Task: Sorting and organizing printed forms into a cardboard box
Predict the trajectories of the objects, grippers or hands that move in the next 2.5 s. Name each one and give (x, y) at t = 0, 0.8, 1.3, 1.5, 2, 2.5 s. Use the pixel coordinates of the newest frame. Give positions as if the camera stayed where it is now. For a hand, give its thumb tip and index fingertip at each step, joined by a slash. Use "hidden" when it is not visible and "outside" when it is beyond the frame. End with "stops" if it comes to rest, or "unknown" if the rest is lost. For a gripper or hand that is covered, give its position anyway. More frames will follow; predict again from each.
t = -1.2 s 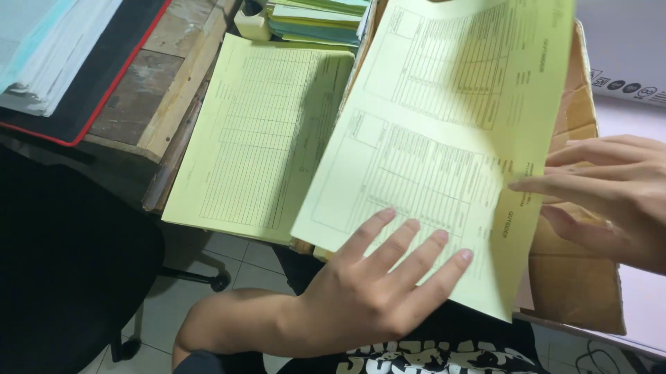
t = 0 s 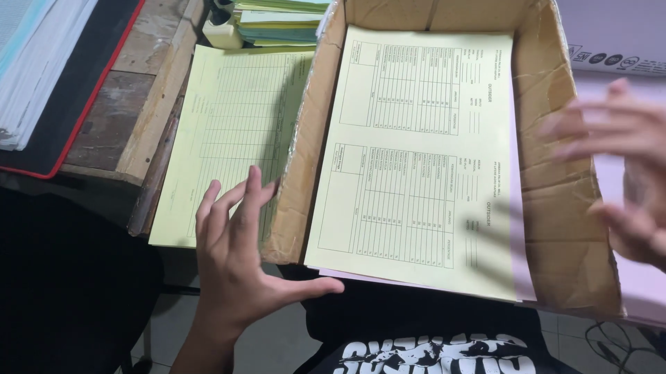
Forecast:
left hand: (348, 284)/(254, 175) (321, 271)/(299, 229) (318, 271)/(297, 238) (350, 301)/(276, 203) (452, 278)/(452, 253) (459, 273)/(464, 244)
right hand: (583, 215)/(561, 166) (542, 168)/(547, 109) (541, 169)/(547, 114) (532, 163)/(544, 115) stops

